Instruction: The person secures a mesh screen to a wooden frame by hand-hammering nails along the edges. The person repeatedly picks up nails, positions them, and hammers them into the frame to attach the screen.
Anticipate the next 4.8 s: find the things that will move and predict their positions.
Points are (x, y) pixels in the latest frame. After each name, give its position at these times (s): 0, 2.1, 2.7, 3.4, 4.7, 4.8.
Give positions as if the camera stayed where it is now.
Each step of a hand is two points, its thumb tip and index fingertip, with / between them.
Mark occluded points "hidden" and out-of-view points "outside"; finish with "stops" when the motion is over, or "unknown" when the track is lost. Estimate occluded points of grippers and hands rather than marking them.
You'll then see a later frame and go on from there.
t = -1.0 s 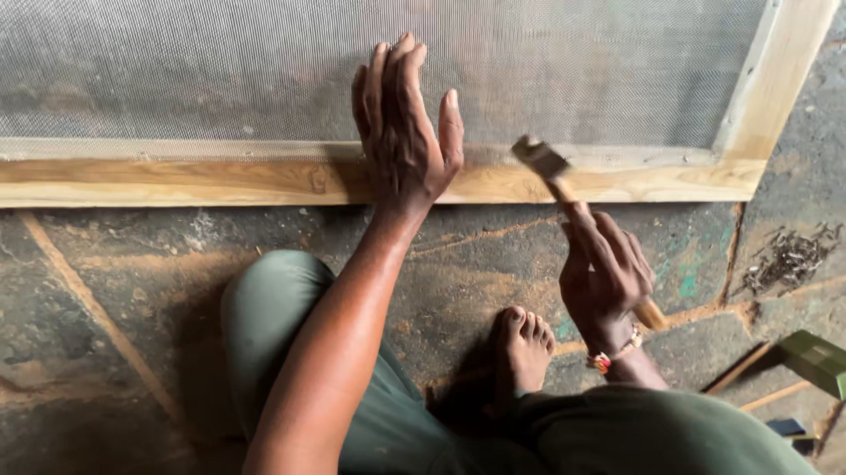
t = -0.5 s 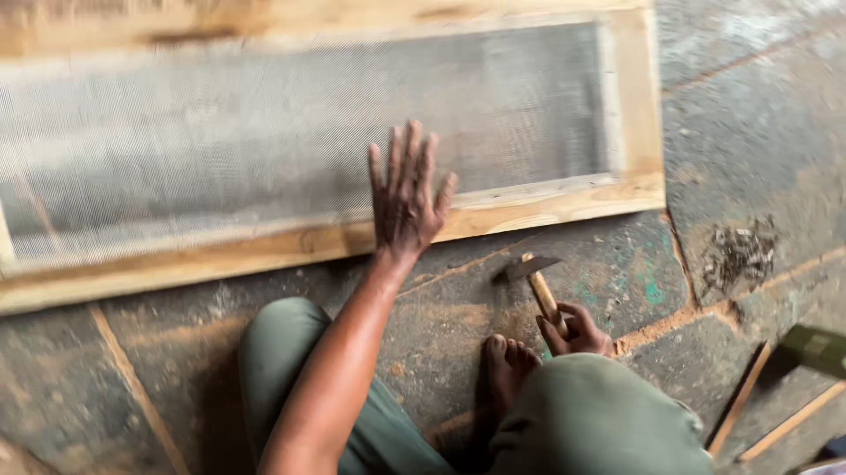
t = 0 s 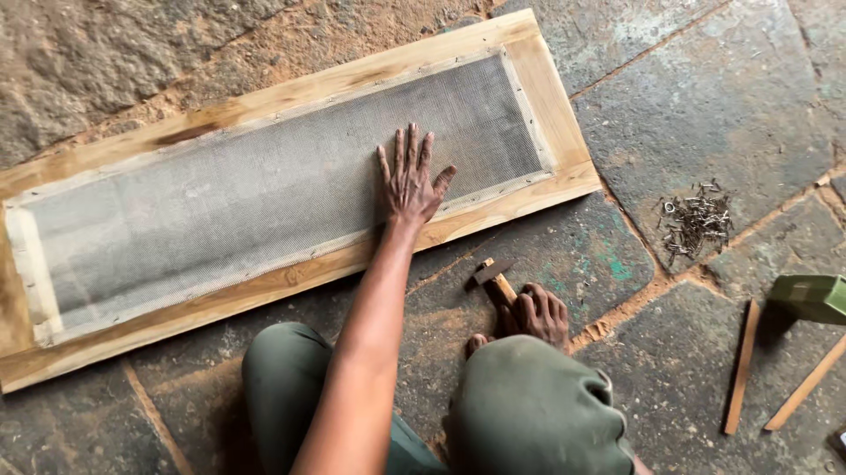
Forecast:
left hand: (453, 168)/(425, 131) (277, 171)/(234, 157) (382, 178)/(352, 158) (420, 189)/(411, 170) (364, 205)/(368, 202) (363, 195)/(365, 191)
right hand: (496, 322)/(505, 302) (692, 169)/(691, 167) (687, 155)/(689, 167) (613, 180)/(608, 176) (406, 219)/(408, 204) (398, 217)/(400, 200)

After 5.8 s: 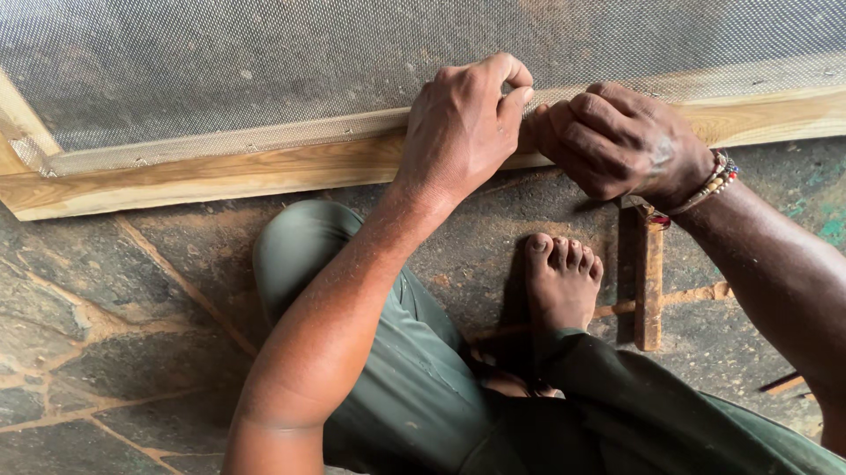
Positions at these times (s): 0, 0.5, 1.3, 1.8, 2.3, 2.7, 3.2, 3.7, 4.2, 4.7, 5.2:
wooden-handled hammer: (649, 267) (649, 267) (649, 267) (649, 267) (649, 267) (649, 267) (665, 264) (638, 189) (635, 194) (621, 197) (674, 176)
small metal nail: hidden (520, 85) (521, 86) (529, 92) (538, 98) (539, 105) (541, 117) (542, 116) (552, 123) hidden hidden
left hand: (526, 87)/(521, 87) (530, 84)/(526, 82) (533, 88)/(526, 84) (530, 98)/(533, 75) (535, 103)/(530, 94) (529, 113)/(528, 103) (531, 127)/(532, 115) (534, 123)/(525, 114) (536, 132)/(544, 111) (480, 65)/outside (478, 65)/outside
right hand: (550, 122)/(536, 112) (547, 125)/(545, 112) (542, 122)/(534, 111) (543, 128)/(543, 116) (544, 128)/(538, 115) (643, 181)/(669, 168) (658, 279)/(682, 262) (620, 214)/(649, 178) (629, 222)/(664, 192) (620, 225)/(636, 205) (648, 232)/(671, 199)

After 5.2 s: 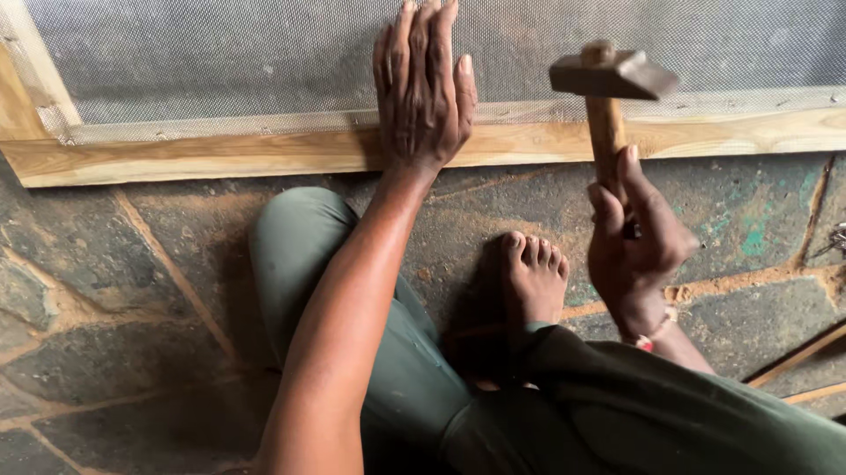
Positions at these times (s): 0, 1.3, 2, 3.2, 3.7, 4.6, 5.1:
wooden-handled hammer: (612, 158) (597, 181) (576, 207) (595, 257) stops
wooden frame with mesh screen: (436, 46) (436, 46) (436, 46) hidden hidden (460, 16) (460, 16)
small metal nail: hidden hidden hidden hidden hidden outside (628, 223)
right hand: (591, 185)/(605, 156) (579, 190)/(584, 166) (576, 228)/(585, 202) outside outside outside (645, 221)/(628, 226)

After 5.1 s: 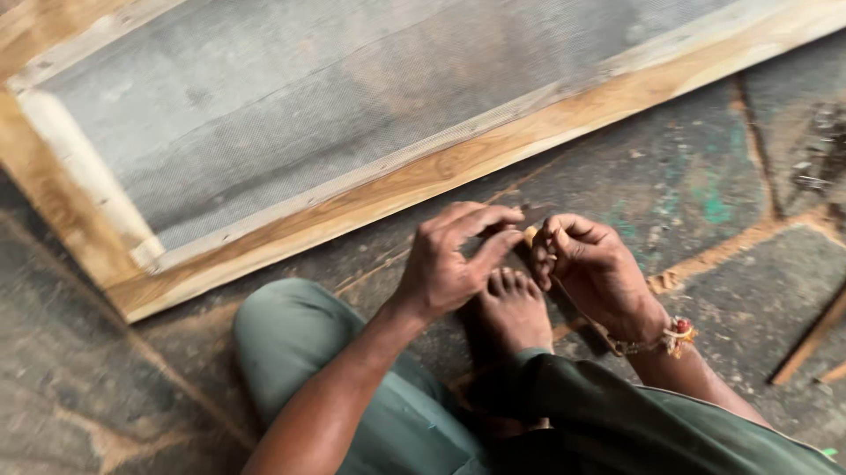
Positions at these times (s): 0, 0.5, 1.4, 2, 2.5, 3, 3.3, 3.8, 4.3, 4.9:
small metal nail: (551, 235) (519, 229) (450, 162) (409, 122) (407, 122) hidden hidden hidden hidden (421, 127)
left hand: (514, 236)/(513, 220) (509, 235)/(508, 221) (406, 114)/(403, 129) (411, 120)/(407, 121) (408, 121)/(406, 126) (405, 133)/(406, 119) (407, 130)/(409, 119) (406, 127)/(415, 126) (407, 124)/(419, 122) (418, 129)/(413, 129)
right hand: (565, 229)/(553, 238) (526, 230)/(508, 232) (453, 130)/(436, 133) (447, 137)/(435, 128) (449, 139)/(436, 130) (449, 140)/(442, 134) stops

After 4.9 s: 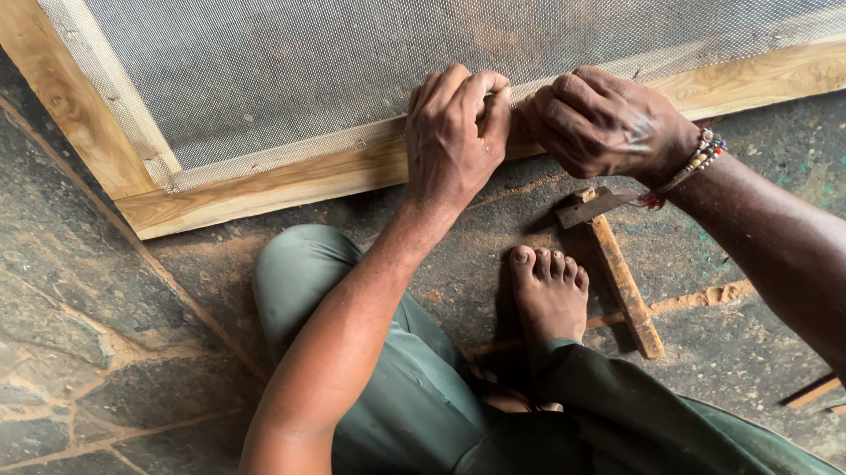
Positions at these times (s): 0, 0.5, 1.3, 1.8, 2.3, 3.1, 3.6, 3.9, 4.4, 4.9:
wooden-handled hammer: (619, 269) (619, 269) (630, 186) (618, 179) (628, 175) (607, 189) (593, 195) (598, 173) (589, 183) (621, 145)
left hand: (504, 93)/(498, 92) (502, 99)/(498, 97) (499, 109)/(493, 103) (500, 113)/(492, 109) (467, 90)/(452, 56) (427, 76)/(396, 20) (422, 73)/(390, 18) (424, 78)/(392, 26) (424, 76)/(395, 24) (421, 72)/(392, 19)
right hand: (538, 112)/(539, 103) (583, 181)/(602, 168) (610, 201)/(643, 157) (601, 193)/(605, 159) (609, 194)/(624, 155) (608, 203)/(604, 171) (593, 207)/(591, 171) (615, 192)/(615, 151) (594, 203)/(594, 158) (629, 174)/(619, 132)

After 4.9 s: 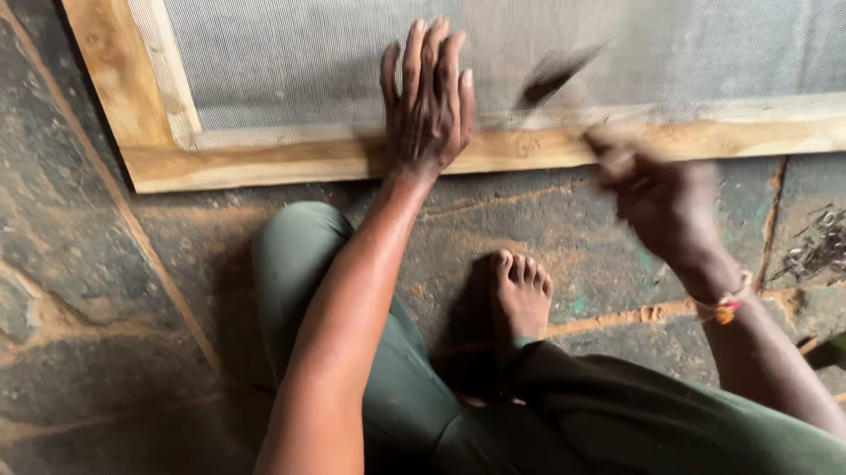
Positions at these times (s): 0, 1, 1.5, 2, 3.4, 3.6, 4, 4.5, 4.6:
wooden-handled hammer: (605, 148) (618, 181) (574, 200) (569, 235) (572, 241) (561, 248) (529, 254) stops
left hand: (465, 74)/(453, 30) (463, 76)/(454, 34) (469, 82)/(459, 39) (594, 20)/outside (397, 83)/(346, 17) (401, 106)/(351, 33) (363, 97)/(309, 14) (396, 68)/outside (401, 65)/outside
right hand: (611, 166)/(607, 136) (597, 187)/(601, 161) (583, 226)/(596, 189) (581, 257)/(597, 239) (569, 276)/(589, 278) (552, 282)/(570, 282) (646, 272)/(656, 269) (842, 246)/outside (842, 235)/outside

